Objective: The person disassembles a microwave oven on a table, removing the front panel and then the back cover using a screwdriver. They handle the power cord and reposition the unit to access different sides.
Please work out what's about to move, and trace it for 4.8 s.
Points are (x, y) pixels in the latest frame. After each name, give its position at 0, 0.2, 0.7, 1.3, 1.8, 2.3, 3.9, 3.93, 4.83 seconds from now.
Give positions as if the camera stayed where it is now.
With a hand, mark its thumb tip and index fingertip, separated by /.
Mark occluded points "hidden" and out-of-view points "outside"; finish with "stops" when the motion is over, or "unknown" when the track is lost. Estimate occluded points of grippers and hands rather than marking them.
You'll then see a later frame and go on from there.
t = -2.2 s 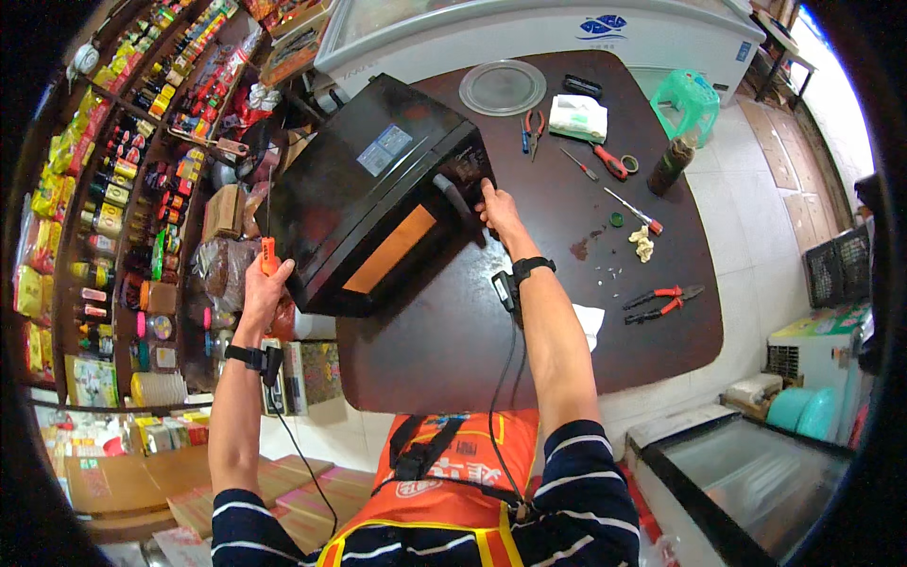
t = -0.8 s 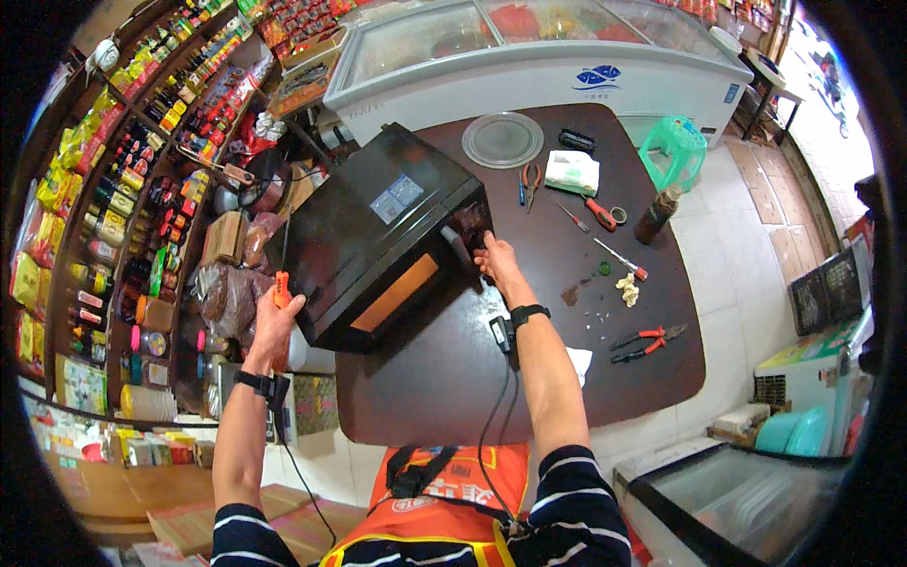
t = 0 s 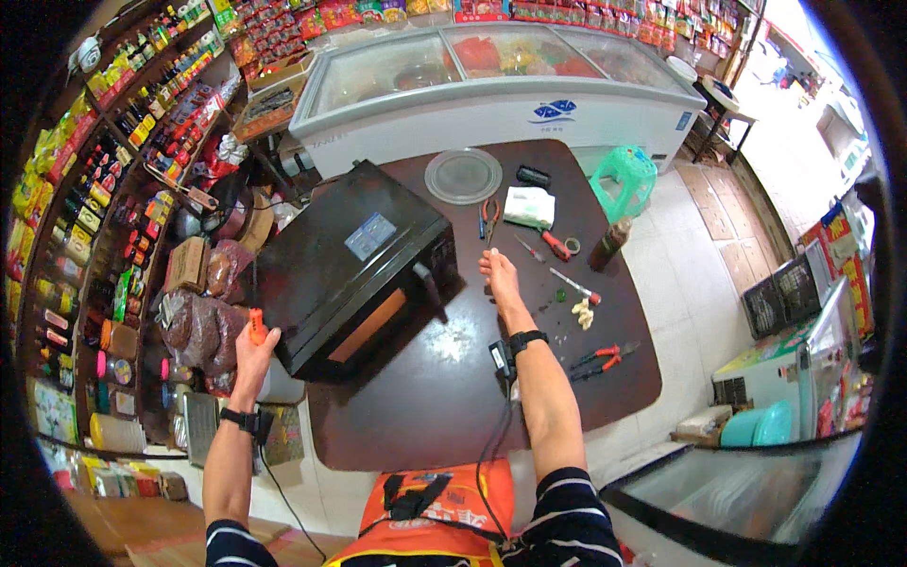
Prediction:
orange-handled screwdriver: (256, 318) (246, 346) (247, 433) (278, 444) (284, 436) (291, 450) (425, 390) (427, 386) (380, 354)
left hand: (275, 332)/(267, 333) (268, 349)/(261, 348) (268, 428)/(263, 436) (301, 444)/(298, 454) (306, 440)/(304, 449) (314, 454)/(312, 464) (446, 410)/(431, 410) (446, 408)/(432, 405) (241, 259)/(263, 263)
right hand: (490, 249)/(480, 253) (478, 217)/(461, 222) (441, 199)/(422, 208) (435, 212)/(415, 217) (471, 263)/(459, 269) (460, 280)/(441, 293) (461, 332)/(449, 299) (450, 348)/(436, 313) (367, 340)/(370, 333)

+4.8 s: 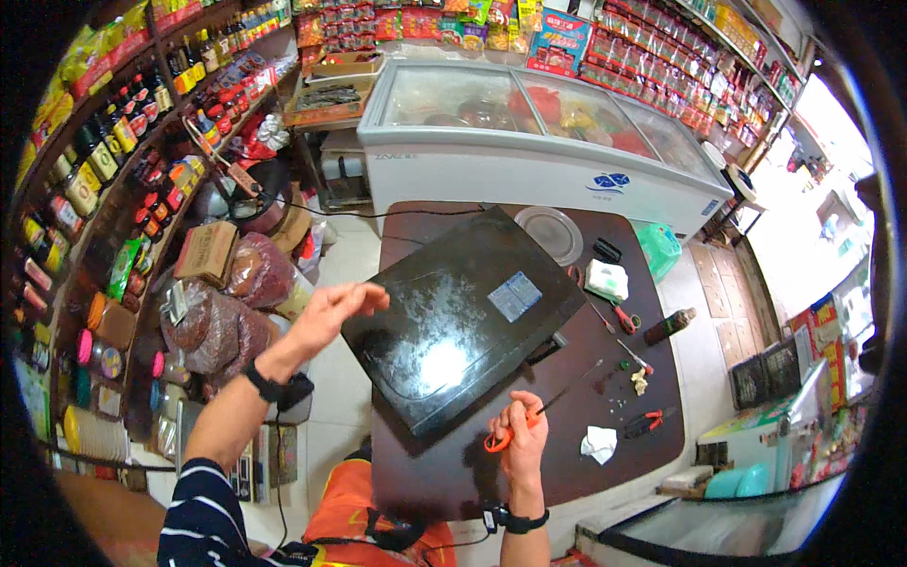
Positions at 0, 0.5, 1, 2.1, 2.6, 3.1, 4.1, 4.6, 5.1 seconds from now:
orange-handled screwdriver: (527, 418) (537, 425) (539, 424) (552, 398) (554, 394) (558, 400) (553, 414) (535, 456) (533, 483)
left hand: (363, 290)/(382, 299) (439, 240)/(447, 252) (483, 239)/(495, 249) (478, 245)/(495, 257) (478, 243)/(496, 253) (480, 235)/(499, 246) (468, 245)/(483, 253) (395, 212)/(412, 226) (363, 412)/(374, 404)
right hand: (515, 404)/(514, 396) (516, 409)/(521, 406) (524, 409)/(531, 409) (538, 383)/(546, 388) (541, 380)/(549, 385) (542, 389)/(550, 393) (541, 399)/(549, 400) (523, 436)/(531, 435) (512, 474)/(522, 463)

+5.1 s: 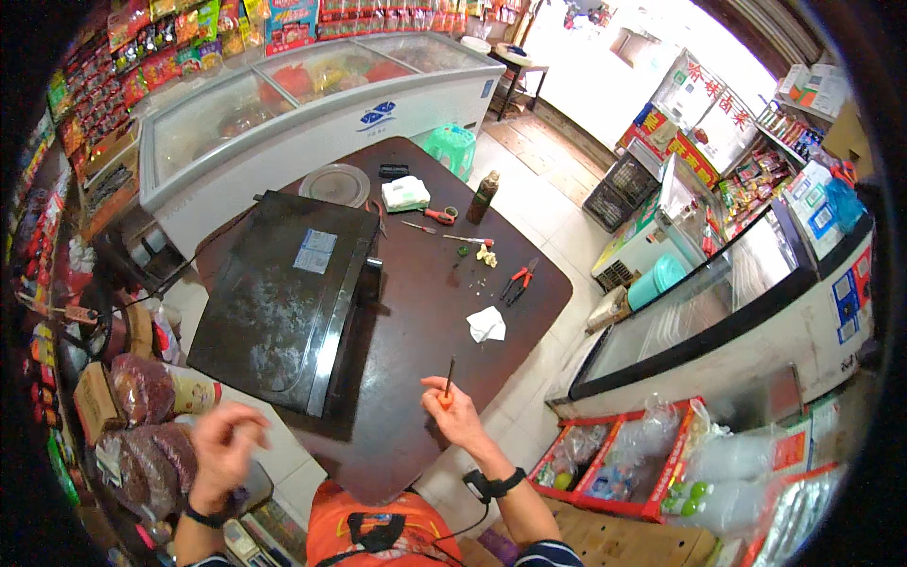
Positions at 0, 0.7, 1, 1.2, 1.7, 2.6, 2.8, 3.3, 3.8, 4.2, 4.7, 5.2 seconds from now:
orange-handled screwdriver: (446, 393) (348, 439) (250, 425) (248, 430) (268, 424) (257, 425) (255, 426) (262, 428) (264, 428) (265, 430) (270, 431) (271, 433)
left hand: (254, 424)/(256, 411) (366, 453)/(360, 439) (284, 422)/(276, 425) (272, 416)/(263, 418) (286, 410)/(270, 411) (279, 414)/(275, 420) (276, 417)/(276, 426) (281, 416)/(281, 425) (282, 416)/(282, 424) (284, 417)/(283, 426) stops
right hand: (422, 397)/(424, 382) (375, 435)/(364, 401) (391, 317)/(397, 294) (373, 294)/(381, 270) (361, 284)/(368, 265) (443, 342)/(442, 330) (473, 369)/(471, 358) (492, 402)/(490, 388) (392, 356)/(370, 341) (311, 324)/(301, 316) (285, 350)/(271, 339) (298, 352)/(283, 342)

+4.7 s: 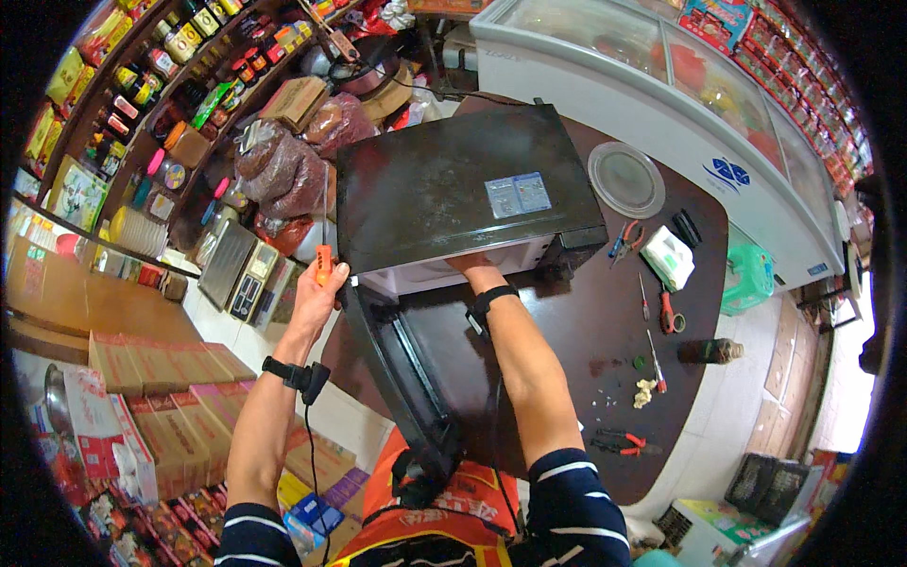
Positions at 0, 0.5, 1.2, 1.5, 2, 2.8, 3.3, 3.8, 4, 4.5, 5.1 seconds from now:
black microwave oven: (465, 201) (463, 203) (463, 207) (465, 204) (465, 204) (468, 209) (465, 208) (467, 207) (466, 210) (466, 209) (473, 220)
orange-handled screwdriver: (325, 252) (325, 254) (320, 247) (321, 247) (322, 248) (323, 249) (325, 250) (327, 250) (328, 251) (328, 251) (333, 269)
left hand: (346, 264)/(343, 263) (346, 265)/(342, 265) (341, 259)/(341, 259) (341, 257)/(340, 258) (343, 259)/(341, 261) (343, 258)/(341, 260) (344, 261)/(342, 269) (346, 260)/(342, 267) (347, 262)/(341, 273) (348, 263)/(343, 270) (352, 281)/(348, 286)
right hand: (435, 229)/(437, 210) (437, 242)/(439, 223) (456, 444)/(451, 407) (558, 290)/(556, 290) (553, 269)/(563, 271) (446, 466)/(430, 438) (489, 442)/(481, 414) (558, 277)/(618, 227) (558, 267)/(606, 215) (558, 265)/(606, 217) (563, 282)/(614, 239)

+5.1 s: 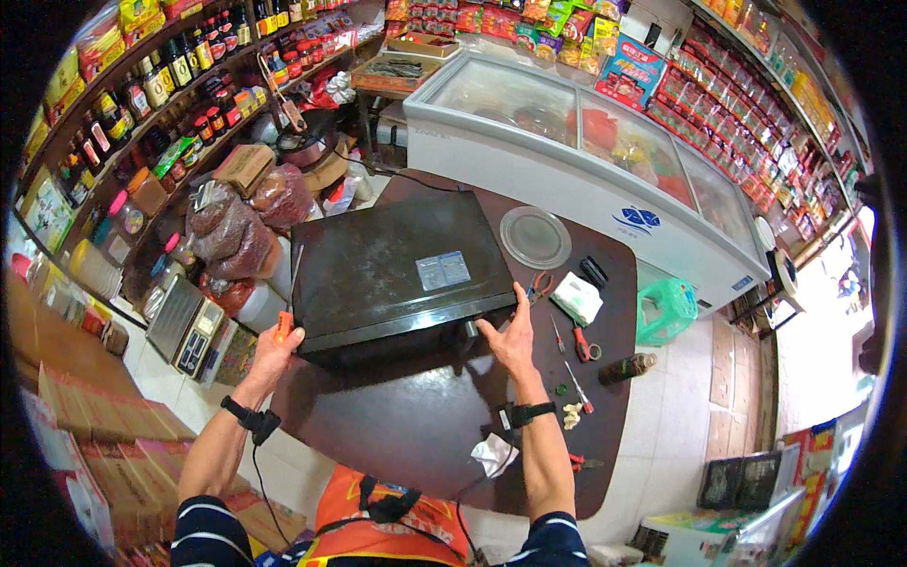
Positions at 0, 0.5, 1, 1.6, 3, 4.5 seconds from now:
orange-handled screwdriver: (285, 318) (294, 331) (231, 292) (227, 242) (290, 129) (422, 187)
black power cord: (385, 170) (385, 170) (385, 170) (385, 170) (355, 172) (480, 193)
left hand: (302, 328)/(298, 333) (302, 341)/(305, 342) (235, 299)/(238, 299) (238, 237)/(237, 250) (299, 132)/(297, 129) (416, 184)/(426, 190)
right hand: (479, 323)/(519, 283) (490, 327)/(526, 285) (252, 327)/(251, 301) (240, 260)/(245, 245) (304, 136)/(310, 130) (346, 183)/(361, 177)

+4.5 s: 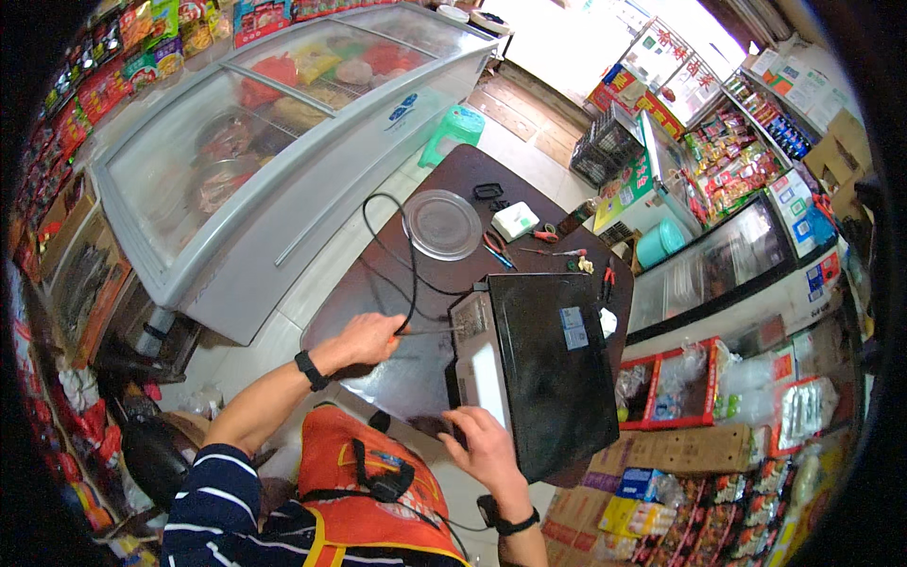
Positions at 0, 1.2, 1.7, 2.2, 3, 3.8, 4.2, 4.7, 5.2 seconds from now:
black microwave oven: (536, 369) (527, 354) (533, 365) (538, 367) (525, 362) (581, 341) (607, 335) (626, 328) (600, 330)
orange-handled screwdriver: (401, 333) (431, 294) (441, 306) (438, 308) (405, 298) (471, 263) (525, 256) (562, 262) (574, 256)
black power cord: (404, 262) (356, 271) stops
left hand: (397, 340)/(401, 329) (436, 302)/(434, 314) (442, 325)/(460, 298) (443, 326)/(458, 306) (424, 309)/(422, 307) (491, 275)/(480, 276) (538, 268)/(529, 263) (562, 264)/(554, 257) (576, 261)/(562, 255)
right hand: (443, 437)/(448, 415) (541, 498)/(543, 482) (476, 495)/(485, 489) (466, 511)/(471, 496) (471, 508)/(472, 503) (554, 458)/(533, 457) (584, 444)/(552, 450) (598, 430)/(570, 439) (617, 413)/(597, 425)

